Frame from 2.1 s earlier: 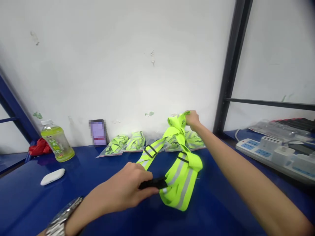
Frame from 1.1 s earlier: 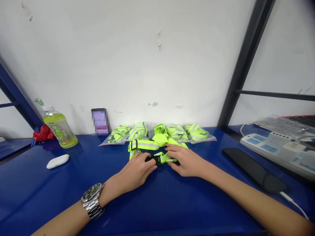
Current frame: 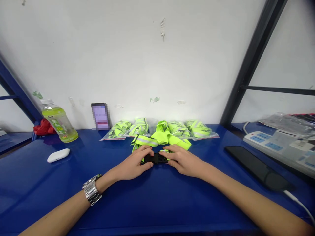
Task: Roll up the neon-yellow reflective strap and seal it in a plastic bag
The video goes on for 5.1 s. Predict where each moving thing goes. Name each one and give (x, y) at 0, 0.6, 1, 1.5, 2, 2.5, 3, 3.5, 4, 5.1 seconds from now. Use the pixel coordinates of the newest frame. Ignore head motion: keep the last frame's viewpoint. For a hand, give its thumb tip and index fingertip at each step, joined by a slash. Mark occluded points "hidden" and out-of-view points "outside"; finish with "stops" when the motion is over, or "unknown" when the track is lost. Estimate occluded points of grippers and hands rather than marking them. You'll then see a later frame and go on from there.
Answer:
neon-yellow reflective strap: (160, 141) (158, 138) (159, 141) (160, 141) (158, 140) (160, 133) (164, 132) (170, 133) (163, 144) (160, 151)
left hand: (152, 163)/(155, 158) (149, 159)/(147, 142) (153, 160)/(150, 142) (155, 162)/(155, 144) (161, 145)/(167, 151) (157, 120)/(155, 126) (168, 139)/(164, 135) (164, 137)/(165, 139) (154, 158)/(159, 159) (165, 184)/(169, 169)
right hand: (168, 161)/(159, 155) (181, 147)/(169, 143) (180, 150)/(166, 146) (175, 152)/(160, 147) (174, 147)/(167, 142) (175, 161)/(168, 158) (174, 130)/(168, 132) (176, 134)/(184, 133) (176, 152)/(166, 143) (162, 172)/(169, 166)

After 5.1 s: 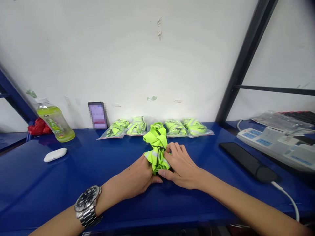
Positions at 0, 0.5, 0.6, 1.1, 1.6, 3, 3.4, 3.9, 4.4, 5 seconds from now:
neon-yellow reflective strap: (157, 148) (158, 148) (157, 148) (158, 145) (160, 149) (162, 150) (163, 150) (166, 147) (166, 148) (161, 157)
left hand: (162, 180)/(166, 165) (159, 175)/(159, 174) (158, 174)/(158, 173) (159, 162)/(154, 148) (161, 155)/(151, 166) (162, 149)/(157, 156) (161, 147)/(154, 154) (160, 167)/(166, 150) (165, 163)/(168, 153) (159, 149)/(158, 151)
right hand: (159, 169)/(166, 163) (162, 178)/(165, 167) (163, 177)/(166, 168) (165, 162)/(167, 165) (164, 157)/(163, 156) (171, 148)/(169, 151) (167, 168)/(167, 143) (167, 164)/(168, 156) (167, 158)/(171, 159) (162, 169)/(161, 149)

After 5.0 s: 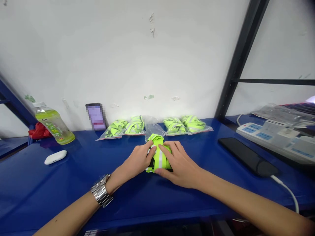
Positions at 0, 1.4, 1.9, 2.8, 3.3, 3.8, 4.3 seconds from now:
neon-yellow reflective strap: (158, 155) (153, 157) (158, 158) (161, 149) (167, 144) (162, 144) (167, 156)
left hand: (156, 147)/(155, 149) (151, 147)/(150, 146) (163, 169)/(164, 145) (162, 156)/(160, 145) (178, 158)/(169, 133) (172, 152)/(164, 131) (156, 151)/(164, 142)
right hand: (159, 166)/(158, 147) (154, 170)/(151, 144) (158, 170)/(156, 150) (163, 154)/(157, 134) (170, 143)/(164, 126) (169, 123)/(157, 118) (164, 161)/(159, 151)

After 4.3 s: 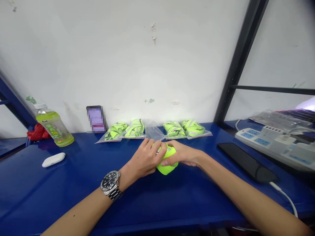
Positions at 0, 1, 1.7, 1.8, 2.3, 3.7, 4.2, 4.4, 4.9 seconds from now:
neon-yellow reflective strap: (166, 161) (167, 152) (168, 154) (167, 150) (166, 152) (167, 152) (167, 153) (166, 149) (178, 131)
left hand: (156, 156)/(164, 147) (151, 158)/(170, 141) (155, 151)/(164, 140) (152, 149)/(159, 139) (154, 155)/(161, 144) (156, 153)/(164, 146) (155, 150)/(165, 145) (154, 149)/(166, 141) (155, 139)/(154, 134)
right hand: (164, 166)/(159, 156) (168, 155)/(165, 144) (164, 153)/(163, 143) (162, 150)/(163, 133) (165, 165)/(158, 140) (164, 170)/(158, 150) (163, 164)/(162, 151) (163, 159)/(164, 149) (176, 137)/(178, 129)

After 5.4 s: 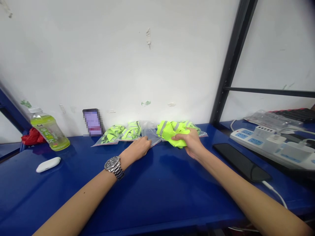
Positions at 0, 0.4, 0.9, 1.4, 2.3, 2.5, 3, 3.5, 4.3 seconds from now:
neon-yellow reflective strap: (173, 132) (170, 135) (165, 142) (161, 150) (161, 152) (161, 152) (160, 153) (158, 151) (153, 154)
clear plastic zip bag: (151, 134) (147, 133) (127, 133) (113, 164) (119, 153) (122, 151) (124, 151) (134, 145) (131, 146)
left hand: (150, 145)/(148, 147) (149, 140)/(146, 144) (151, 148)/(148, 151) (147, 165)/(148, 140) (141, 161)/(151, 137) (146, 160)/(155, 136) (153, 154)/(159, 136) (153, 158)/(153, 143) (144, 154)/(139, 159)
right hand: (173, 138)/(175, 129) (171, 141)/(172, 133) (167, 147)/(166, 139) (165, 156)/(161, 148) (161, 159)/(157, 148) (158, 159)/(157, 149) (155, 161)/(155, 155) (167, 155)/(153, 145) (157, 155)/(149, 151)

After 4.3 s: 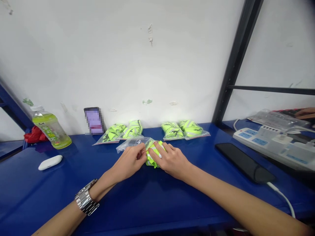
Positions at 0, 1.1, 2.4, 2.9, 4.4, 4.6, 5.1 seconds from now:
neon-yellow reflective strap: (155, 153) (162, 156) (159, 161) (160, 152) (156, 152) (157, 152) (160, 157)
clear plastic zip bag: (133, 146) (135, 137) (130, 148) (137, 146) (142, 151) (143, 151) (150, 155)
left hand: (146, 153)/(141, 158) (146, 155)/(158, 138) (155, 162)/(163, 150) (153, 162)/(161, 139) (153, 157)/(155, 138) (155, 157)/(156, 138) (164, 163)/(163, 142)
right hand: (159, 155)/(151, 150) (160, 158)/(158, 150) (156, 165)/(153, 160) (158, 153)/(157, 151) (164, 155)/(158, 152) (162, 149)/(161, 151) (158, 153)/(163, 151)

